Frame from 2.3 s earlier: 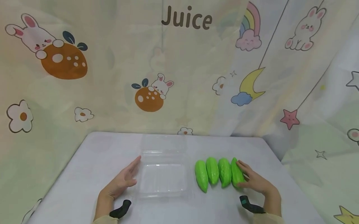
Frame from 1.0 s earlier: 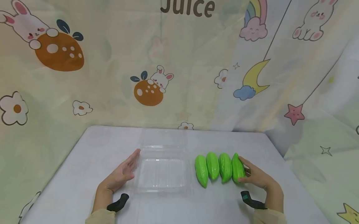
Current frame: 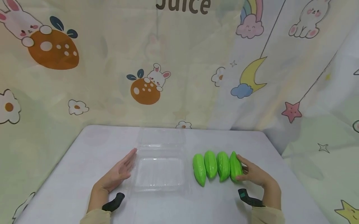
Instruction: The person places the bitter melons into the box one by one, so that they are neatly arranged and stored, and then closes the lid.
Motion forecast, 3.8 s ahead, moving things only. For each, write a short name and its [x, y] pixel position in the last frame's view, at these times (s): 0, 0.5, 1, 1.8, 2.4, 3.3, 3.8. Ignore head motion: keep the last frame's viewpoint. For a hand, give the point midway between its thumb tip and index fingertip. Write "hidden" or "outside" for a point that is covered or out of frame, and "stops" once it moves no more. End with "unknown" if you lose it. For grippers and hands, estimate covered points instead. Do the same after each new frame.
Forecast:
green bitter melon: [236, 167] [235, 167] [235, 167] [236, 167] [236, 166] [237, 162] [236, 159]
right hand: [238, 168] [238, 167] [237, 168] [238, 167] [239, 167] [238, 162] [237, 160]

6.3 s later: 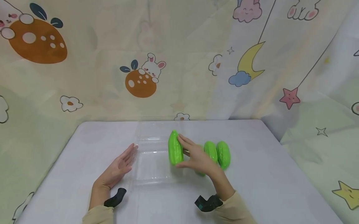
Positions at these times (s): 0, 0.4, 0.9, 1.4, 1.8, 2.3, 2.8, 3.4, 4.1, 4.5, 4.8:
green bitter melon: [176, 149] [157, 152] [147, 154] [145, 156] [144, 159] [145, 161] stops
right hand: [177, 152] [158, 154] [147, 155] [145, 157] [145, 160] [144, 162] stops

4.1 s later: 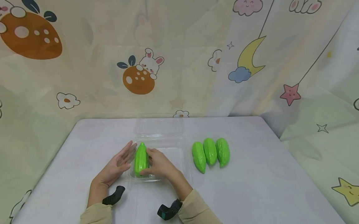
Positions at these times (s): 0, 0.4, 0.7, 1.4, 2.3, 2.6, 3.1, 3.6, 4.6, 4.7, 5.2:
right hand: [142, 161] [142, 161] [142, 161] [142, 163] [142, 163] [143, 161] [153, 151] [177, 139] [219, 139] [222, 139] [228, 147]

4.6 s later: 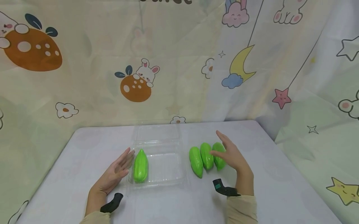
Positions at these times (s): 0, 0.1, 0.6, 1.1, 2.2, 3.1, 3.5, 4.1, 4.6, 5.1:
right hand: [214, 142] [217, 142] [224, 150] [224, 154] [221, 156] unknown

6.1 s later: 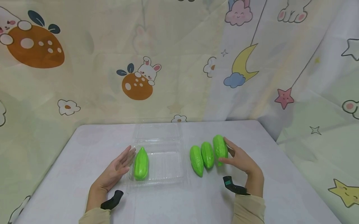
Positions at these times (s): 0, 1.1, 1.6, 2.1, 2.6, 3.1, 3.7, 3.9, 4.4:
green bitter melon: [220, 149] [213, 148] [206, 147] [202, 148] [197, 150] [194, 150] [190, 151] [189, 151] [185, 152]
right hand: [223, 149] [215, 146] [209, 146] [204, 147] [199, 148] [196, 148] [191, 150] [189, 150] [186, 151]

